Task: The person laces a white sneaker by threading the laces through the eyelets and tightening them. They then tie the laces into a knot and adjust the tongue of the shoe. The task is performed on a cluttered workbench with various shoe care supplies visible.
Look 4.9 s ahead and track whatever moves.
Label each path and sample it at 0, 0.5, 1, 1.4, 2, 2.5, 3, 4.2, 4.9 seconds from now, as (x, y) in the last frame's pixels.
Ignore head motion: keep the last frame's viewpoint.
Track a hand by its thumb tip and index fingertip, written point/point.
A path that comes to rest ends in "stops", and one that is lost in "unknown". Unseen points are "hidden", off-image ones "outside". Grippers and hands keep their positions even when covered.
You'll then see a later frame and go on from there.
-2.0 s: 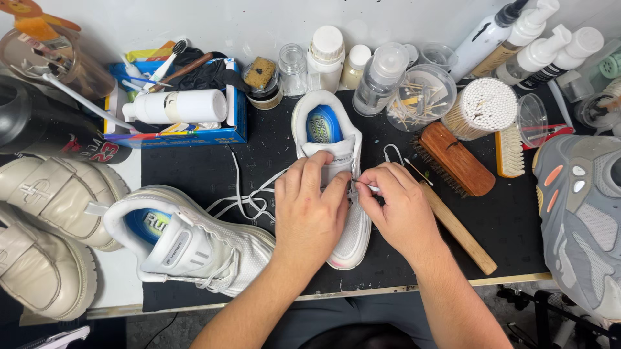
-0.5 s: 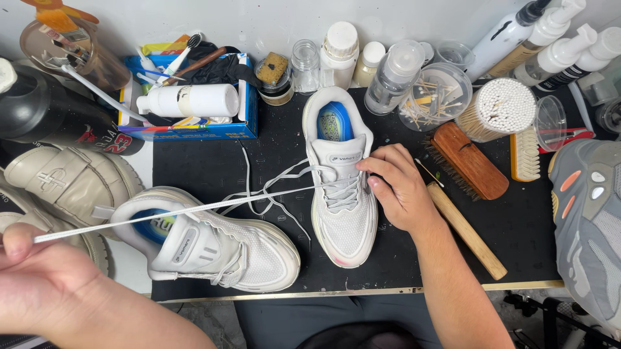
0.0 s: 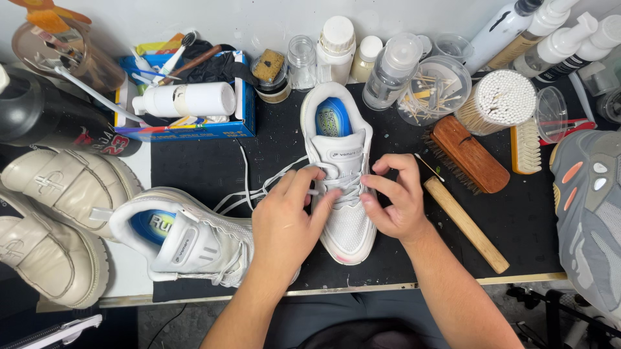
white shoelace: (338, 188) (330, 187) (329, 191) (331, 195) (352, 204) (348, 188) (340, 191) (335, 196) (337, 196)
left hand: (338, 194)/(321, 182) (320, 189)/(309, 182) (300, 211)/(312, 219) (302, 211)/(305, 198) (357, 218)/(347, 203) (342, 173)/(345, 113) (328, 185)/(346, 139) (332, 186)/(346, 140) (334, 183)/(346, 142)
right hand: (359, 194)/(364, 175) (346, 212)/(357, 163) (338, 215)/(332, 202) (349, 202)/(351, 195) (368, 213)/(368, 204) (362, 178)/(365, 168) (355, 187)/(356, 180) (353, 187)/(347, 177) (354, 186)/(353, 175)

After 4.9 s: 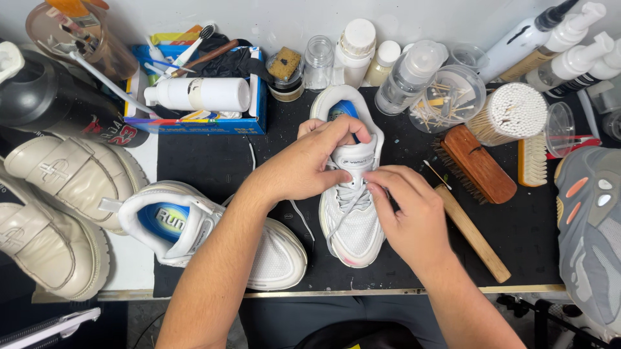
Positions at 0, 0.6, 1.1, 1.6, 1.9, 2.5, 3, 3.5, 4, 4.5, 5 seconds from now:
white shoelace: (352, 197) (339, 202) (344, 196) (358, 200) (358, 197) (331, 178) (321, 182) (345, 188) (357, 188) (352, 185) (352, 184)
left hand: (348, 183)/(365, 143) (349, 162)/(363, 138) (338, 248)/(323, 206) (358, 267)/(351, 235) (349, 235)/(338, 216) (273, 178)/(270, 175) (10, 242)/(10, 239) (334, 204)/(322, 186) (343, 192)/(349, 177) (347, 181)/(343, 177) (337, 183)/(340, 174)
right hand: (370, 187)/(370, 177) (350, 191)/(343, 184) (356, 187)/(360, 178) (347, 173)/(356, 164) (343, 168)/(352, 159) (353, 150)/(348, 131) (354, 146)/(342, 136) (369, 167)/(367, 156) (368, 181)/(363, 165) (364, 180)/(368, 169) (367, 183)/(368, 173)

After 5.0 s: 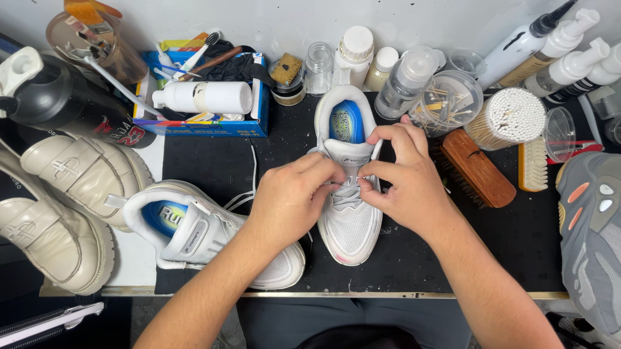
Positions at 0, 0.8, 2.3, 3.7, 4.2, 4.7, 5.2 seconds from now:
white shoelace: (347, 187) (348, 180) (370, 186) (336, 178) (338, 173) (378, 165) (381, 168)
left hand: (333, 186)/(335, 177) (311, 174)/(313, 169) (227, 146)/(234, 127) (329, 181)/(316, 172) (336, 174)/(343, 151) (327, 163)/(332, 160) (332, 181)/(340, 166)
right hand: (363, 187)/(364, 178) (374, 177)/(372, 170) (532, 210)/(489, 214) (345, 186)/(343, 174) (344, 179)/(343, 165) (561, 144)/(552, 154) (485, 152)/(494, 143)

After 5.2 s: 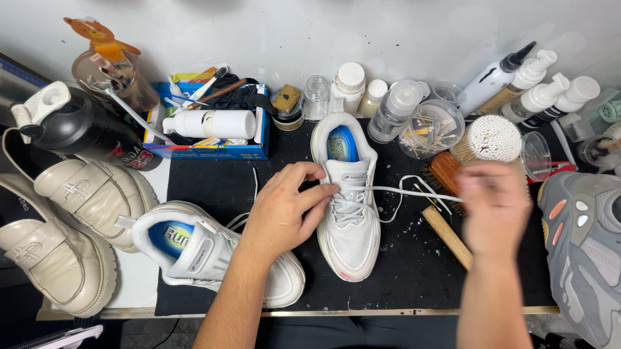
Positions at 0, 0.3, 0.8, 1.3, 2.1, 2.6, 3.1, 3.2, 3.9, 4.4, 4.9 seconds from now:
white shoelace: (373, 190) (346, 202) (345, 200) (347, 194) (350, 191) (347, 198) (342, 201) (342, 201) (337, 204) (339, 200) (343, 199)
left hand: (329, 201)/(336, 187) (328, 203)/(330, 193) (326, 209)/(330, 200) (325, 194)/(330, 181) (324, 199)/(335, 189) (329, 198)/(330, 182) (317, 207)/(332, 194) (317, 207)/(326, 196) (315, 201)/(310, 199) (320, 203)/(316, 202) (324, 205)/(319, 197)
right hand: (464, 174)/(472, 166) (360, 199)/(366, 186) (360, 189)/(365, 182) (361, 185)/(367, 179) (371, 182)/(379, 179) (348, 191)/(361, 182) (348, 196)/(357, 188) (348, 197)/(357, 189) (348, 192)/(360, 192) (368, 185)/(377, 186) (380, 182)/(387, 181)

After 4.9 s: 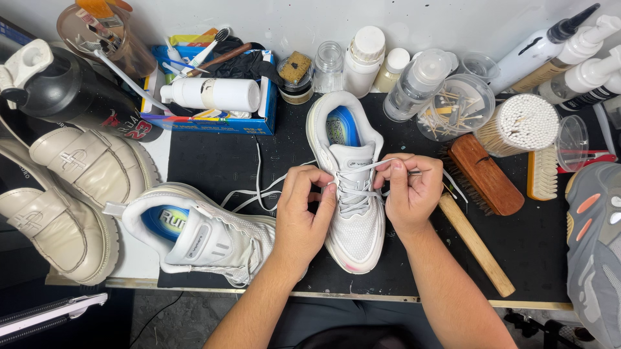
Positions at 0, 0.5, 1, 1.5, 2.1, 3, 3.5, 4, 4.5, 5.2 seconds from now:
white shoelace: (354, 180) (358, 178) (363, 180) (377, 179) (352, 191) (356, 193) (355, 196) (377, 226) (349, 201) (342, 209)
left hand: (333, 187)/(328, 178) (361, 160)/(347, 153) (356, 155)/(362, 158) (375, 185)/(376, 142) (227, 147)/(223, 140) (381, 275)/(388, 262) (379, 266)/(378, 225) (340, 264)/(362, 239) (335, 227)/(341, 213) (335, 200)/(343, 202)
right hand: (396, 163)/(405, 162) (381, 161)/(384, 156) (393, 157)/(396, 155) (405, 159)/(417, 151) (437, 174)/(433, 155) (420, 177)/(409, 167) (408, 182)/(406, 176) (401, 208)/(403, 198) (345, 248)/(336, 246) (335, 250)/(325, 245)

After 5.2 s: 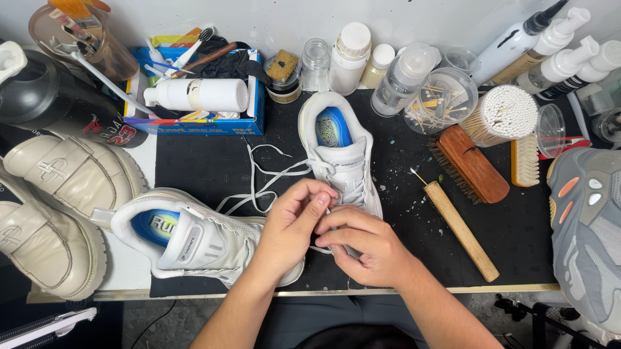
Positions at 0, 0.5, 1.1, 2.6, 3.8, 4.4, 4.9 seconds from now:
white shoelace: (336, 206) (347, 195) (352, 194) (345, 202) (350, 201) (369, 184) (371, 188)
left hand: (328, 198)/(337, 199) (338, 196)/(332, 193) (337, 195)/(340, 185) (340, 193)/(372, 125) (352, 197)/(375, 137) (368, 170)/(376, 135) (366, 169)/(374, 135)
right hand: (331, 247)/(321, 243) (378, 191)/(380, 180) (360, 195)/(364, 178) (360, 193)/(362, 182) (360, 194)/(364, 183) (481, 164)/(470, 165) outside/(620, 152)

